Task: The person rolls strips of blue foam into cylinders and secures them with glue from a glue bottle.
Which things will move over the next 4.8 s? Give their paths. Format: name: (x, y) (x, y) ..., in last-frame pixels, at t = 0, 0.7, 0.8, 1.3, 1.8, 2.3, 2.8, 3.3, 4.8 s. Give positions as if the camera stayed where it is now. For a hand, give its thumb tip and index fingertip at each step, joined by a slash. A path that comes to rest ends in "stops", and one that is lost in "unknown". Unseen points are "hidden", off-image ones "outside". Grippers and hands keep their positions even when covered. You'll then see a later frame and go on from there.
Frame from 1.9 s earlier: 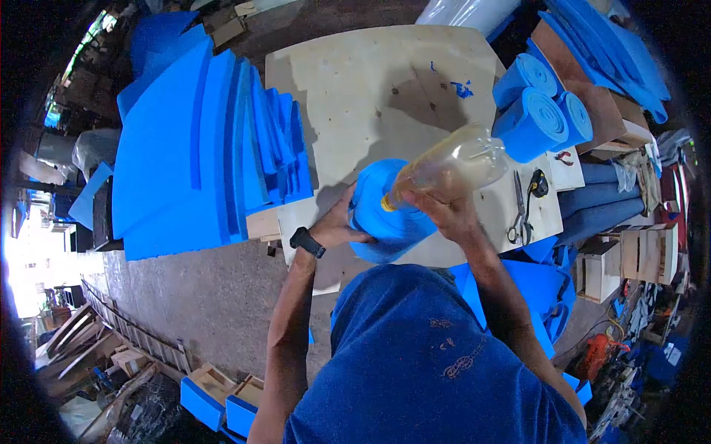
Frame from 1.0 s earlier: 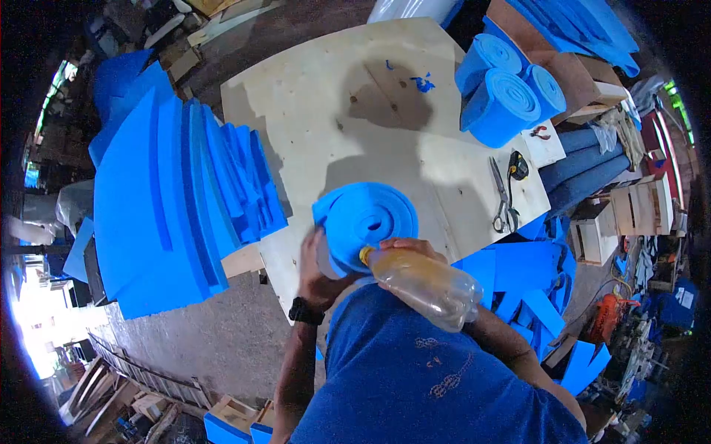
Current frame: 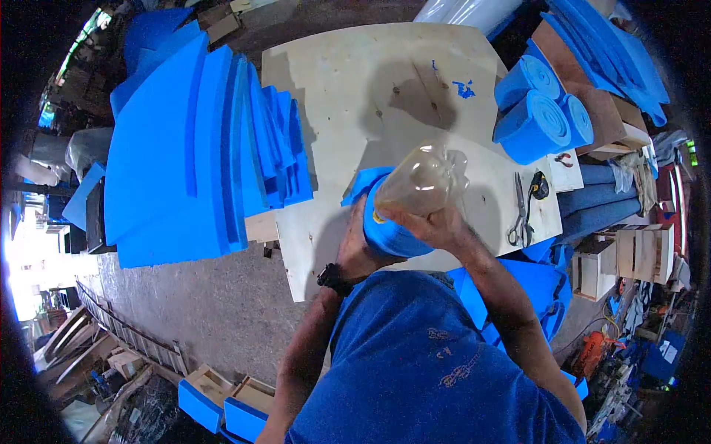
blue foam roll: (389, 225) (399, 229) (405, 220) (406, 225) (411, 213) (409, 212) (408, 217) (409, 209) (389, 200)
clear plastic glue bottle: (420, 184) (407, 168) (424, 142) (414, 151) (445, 124) (487, 171) (435, 131) (495, 185) (445, 205)
left hand: (409, 257)/(374, 187) (413, 255)/(383, 191) (410, 256)/(377, 186) (415, 254)/(388, 184) (414, 252)/(385, 187) stops
right hand: (390, 209)/(391, 190) (386, 188)/(388, 174) (394, 175)/(396, 164) (395, 172)/(397, 162) (423, 155)/(422, 152) (461, 190)/(464, 182) (419, 158)/(417, 151) (468, 190)/(466, 188) (413, 232)/(413, 220)

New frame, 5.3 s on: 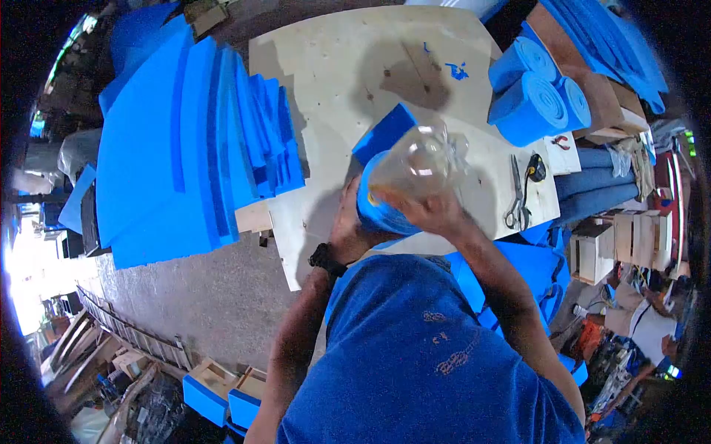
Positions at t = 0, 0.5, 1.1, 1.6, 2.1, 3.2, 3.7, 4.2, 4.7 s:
blue foam roll: (375, 189) (373, 193) (388, 211) (396, 191) (402, 193) (388, 183) (401, 187) (409, 190) (409, 190)
clear plastic glue bottle: (417, 168) (406, 176) (399, 161) (442, 150) (450, 137) (447, 182) (465, 184) (469, 138) (469, 138)
right hand: (383, 207)/(380, 184) (376, 204)/(373, 182) (380, 189)/(376, 164) (418, 180)/(419, 165) (421, 169)/(422, 157) (415, 212)/(416, 192) (440, 195)/(446, 174) (439, 156)/(437, 149) (448, 159)/(446, 155)

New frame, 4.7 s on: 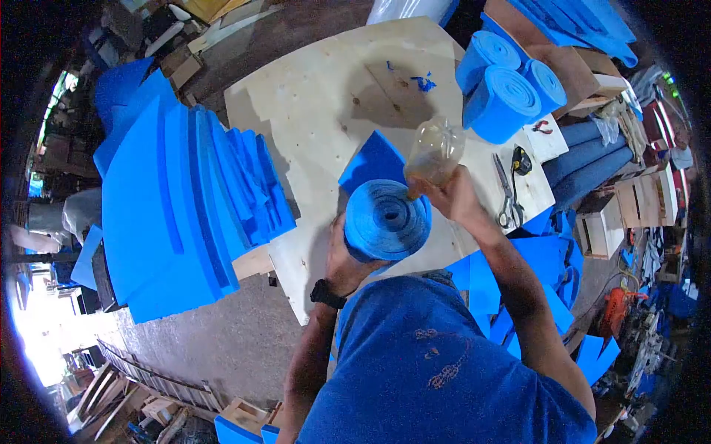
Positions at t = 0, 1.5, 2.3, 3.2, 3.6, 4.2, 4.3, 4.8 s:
blue foam roll: (386, 218) (393, 218) (390, 229) (379, 231) (382, 214) (390, 213) stops
clear plastic glue bottle: (433, 154) (459, 138) (418, 158) (420, 181) (435, 202) (466, 200) (447, 210) (467, 185)
right hand: (416, 180)/(415, 176) (434, 160)/(433, 157) (396, 192)/(394, 180) (392, 213)/(393, 211) (417, 223)/(413, 213) (429, 228)/(432, 213) (420, 233)/(419, 219) (433, 206)/(434, 199)

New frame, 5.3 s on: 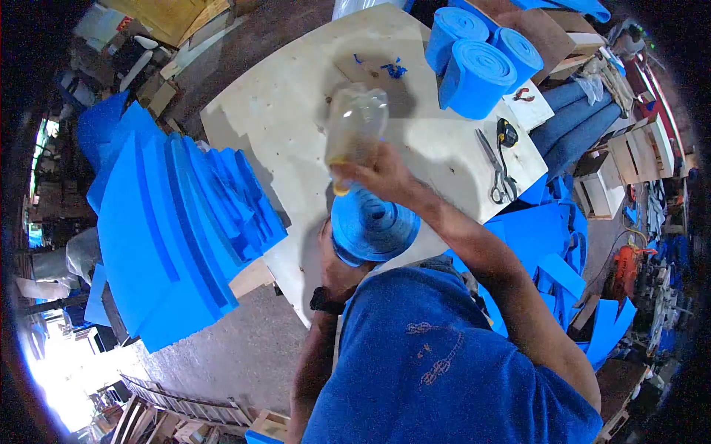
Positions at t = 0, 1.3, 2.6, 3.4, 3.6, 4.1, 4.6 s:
blue foam roll: (374, 224) (363, 212) (371, 216) (360, 214) (349, 213) (367, 216) (360, 230)
clear plastic glue bottle: (355, 131) (411, 204) (356, 126) (422, 191) (392, 210) (426, 185) (446, 148)
left hand: (385, 256)/(338, 213) (382, 251)/(337, 211) (379, 254)/(334, 212) (380, 249)/(340, 213) (377, 251)/(339, 215) (379, 254)/(335, 212) (369, 273)/(328, 231)
right hand: (339, 167)/(338, 160) (385, 236)/(382, 224) (347, 163)/(348, 158) (390, 230)/(392, 215) (365, 245)/(367, 227) (402, 219)/(402, 205) (440, 165)/(452, 159)

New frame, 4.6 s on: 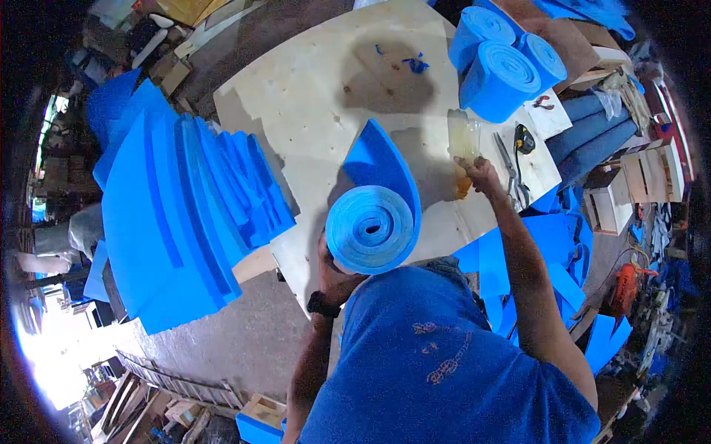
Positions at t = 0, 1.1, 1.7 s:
left hand: (378, 271)/(339, 224) (371, 276)/(340, 227) (327, 233)/(325, 218)
right hand: (456, 166)/(468, 160) (353, 187)/(352, 188) (362, 171)/(350, 179)

